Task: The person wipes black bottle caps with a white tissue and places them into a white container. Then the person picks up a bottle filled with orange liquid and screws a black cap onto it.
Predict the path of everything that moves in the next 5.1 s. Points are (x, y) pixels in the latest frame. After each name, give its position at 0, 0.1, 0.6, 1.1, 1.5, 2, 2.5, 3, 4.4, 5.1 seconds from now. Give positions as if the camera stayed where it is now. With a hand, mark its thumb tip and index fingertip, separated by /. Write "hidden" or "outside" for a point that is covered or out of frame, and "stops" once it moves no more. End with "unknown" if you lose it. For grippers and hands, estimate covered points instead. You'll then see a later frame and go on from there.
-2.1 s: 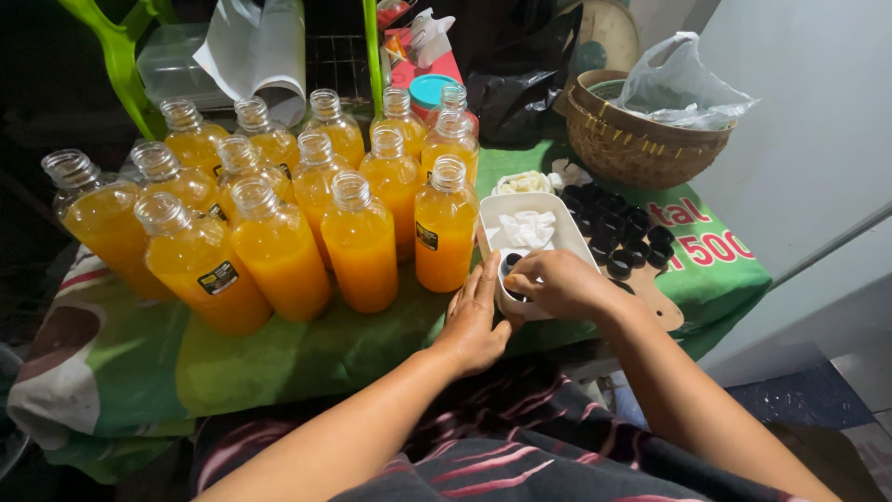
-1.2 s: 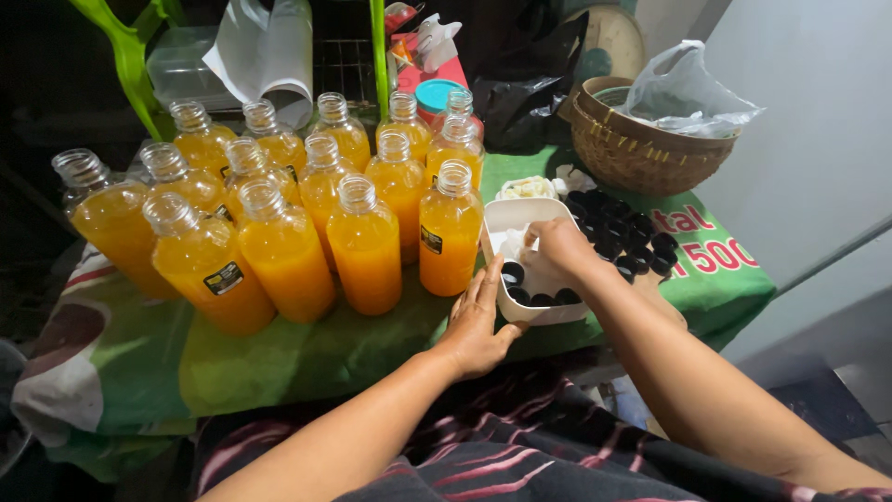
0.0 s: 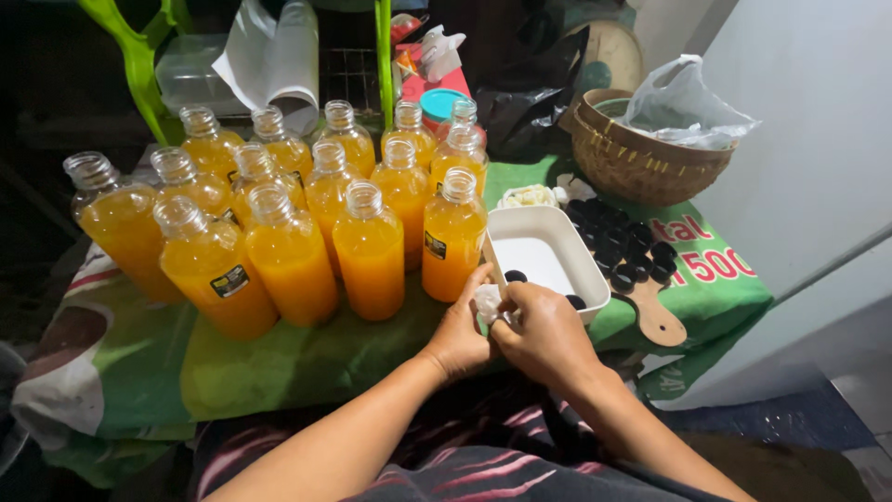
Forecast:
black bottle cap: hidden hidden hidden hidden (567, 250) (551, 268) (535, 285) stops
left hand: (514, 339)/(492, 270) (510, 329)/(489, 265) (509, 324)/(498, 280) stops
right hand: (494, 322)/(503, 311) (492, 321)/(498, 309) (593, 272)/(597, 262) (611, 290)/(612, 287) (560, 272)/(561, 263) (522, 297)/(527, 300) (607, 261)/(606, 255) (596, 268)/(598, 263) (613, 277)/(620, 274) (555, 284)/(556, 279)

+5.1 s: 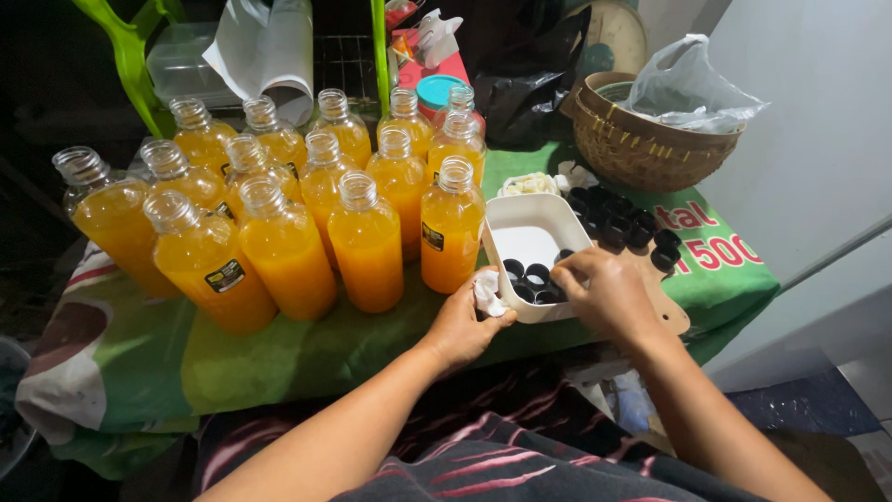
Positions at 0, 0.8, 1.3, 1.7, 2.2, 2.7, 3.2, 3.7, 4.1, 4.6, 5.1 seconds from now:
black bottle cap: hidden hidden hidden (568, 234) (554, 252) stops
right hand: (557, 272)/(558, 267) (612, 256)/(613, 251) (629, 263)/(639, 259) (552, 256)/(561, 249) (536, 270)/(544, 261) (590, 231)/(598, 228) (589, 229)/(602, 236) (525, 269)/(530, 263) (523, 270)/(529, 266) (595, 217)/(597, 212) (567, 218)/(572, 216)

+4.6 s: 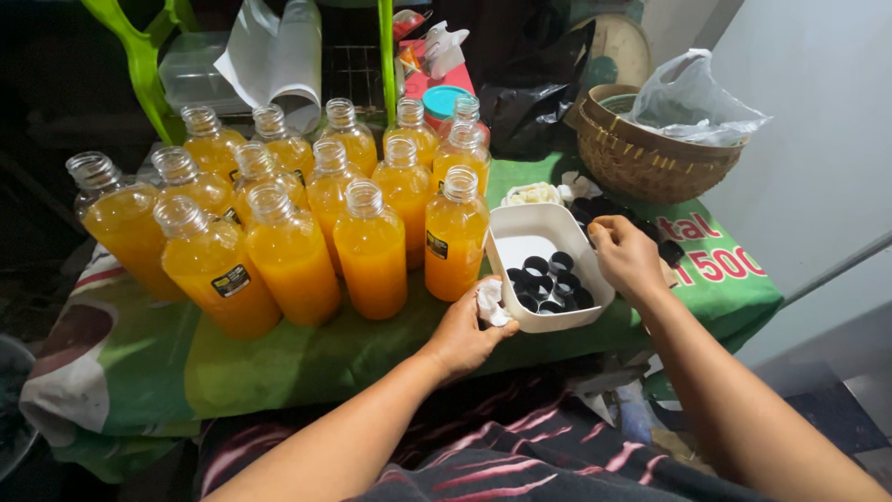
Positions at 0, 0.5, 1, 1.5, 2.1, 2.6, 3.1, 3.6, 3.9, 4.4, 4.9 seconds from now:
black bottle cap: hidden hidden hidden (598, 223) (550, 265) (556, 254) (556, 254) hidden hidden hidden hidden
right hand: (595, 227)/(598, 222) (567, 228)/(573, 226) (564, 245)/(578, 234) (589, 221)/(592, 207) (563, 257)/(558, 251) (594, 238)/(602, 254) (592, 236)/(596, 238) (544, 262)/(550, 257) (544, 264)/(549, 259) (551, 258)/(553, 257) (631, 244)/(671, 225)

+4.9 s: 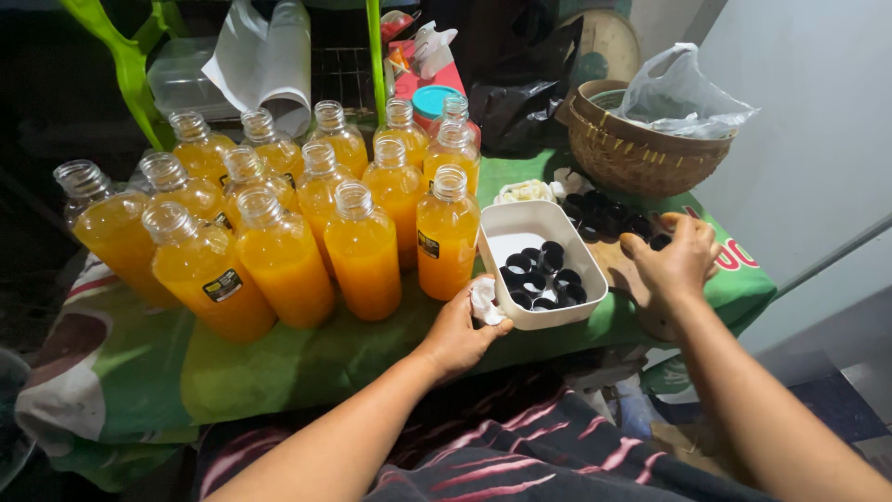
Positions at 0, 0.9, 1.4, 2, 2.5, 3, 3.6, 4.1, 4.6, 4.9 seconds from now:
black bottle cap: (659, 243) (606, 248) (579, 254) (557, 272) (557, 272) hidden hidden hidden hidden hidden
black bottle cap: hidden hidden hidden hidden (601, 252) (578, 241) (550, 250) stops
left hand: (511, 324)/(499, 280) (510, 324)/(499, 280) (511, 325)/(499, 280) (510, 323)/(497, 277) (510, 326)/(498, 282) (510, 327)/(499, 282) (510, 323)/(498, 282) (500, 321)/(500, 294) (502, 334)/(500, 303) (510, 323)/(502, 287)
right hand: (627, 241)/(666, 221) (601, 261)/(617, 237) (571, 271)/(593, 246) (607, 258)/(611, 254) (597, 266)/(608, 253) (579, 259)/(583, 252) (558, 278)/(561, 270) (440, 399)/(437, 330) (458, 360)/(428, 330) (548, 305)/(519, 281)

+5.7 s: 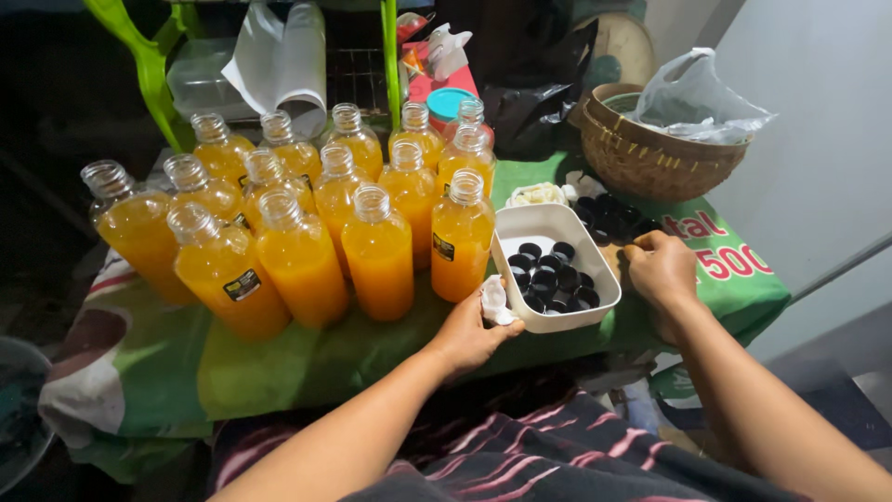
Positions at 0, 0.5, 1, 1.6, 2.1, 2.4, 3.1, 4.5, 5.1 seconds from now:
black bottle cap: hidden hidden hidden hidden (584, 232) (566, 254) (562, 256) (562, 256) hidden
right hand: (628, 246)/(635, 241) (569, 272)/(576, 264) (597, 252)/(598, 247) (600, 247)/(600, 247) (581, 256)/(580, 247) (569, 270)/(570, 261) (611, 247)/(626, 233) (618, 232)/(619, 227) (611, 235)/(609, 230)

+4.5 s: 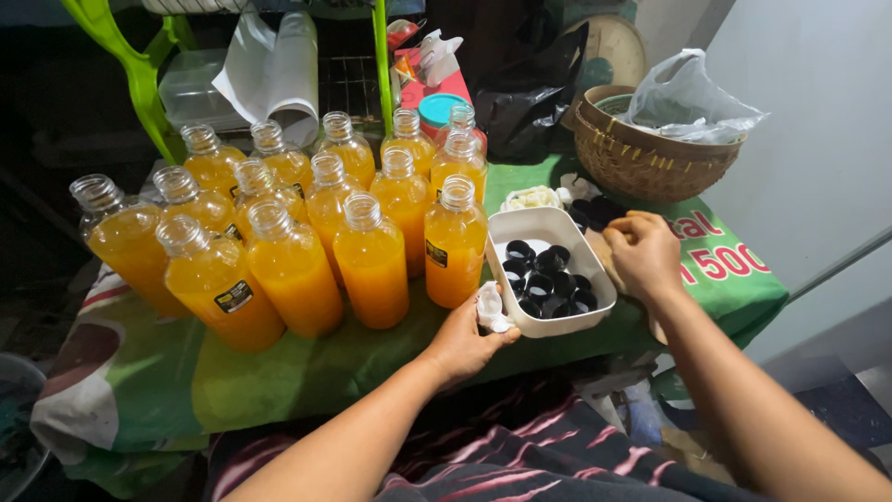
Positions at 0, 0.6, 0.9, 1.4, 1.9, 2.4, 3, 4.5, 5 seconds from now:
black bottle cap: hidden hidden (577, 252) (556, 256) (556, 256) hidden hidden hidden hidden
black bottle cap: hidden hidden hidden hidden hidden (572, 226) (553, 258) hidden hidden
black bottle cap: hidden hidden hidden hidden hidden hidden hidden (567, 234) (549, 253)
right hand: (610, 231)/(611, 227) (602, 235)/(600, 230) (573, 268)/(573, 261) (598, 232)/(596, 228) (578, 224)/(580, 228) (578, 230)/(574, 234) (547, 268)/(550, 270) (568, 255)/(564, 251) (564, 261)/(556, 259)

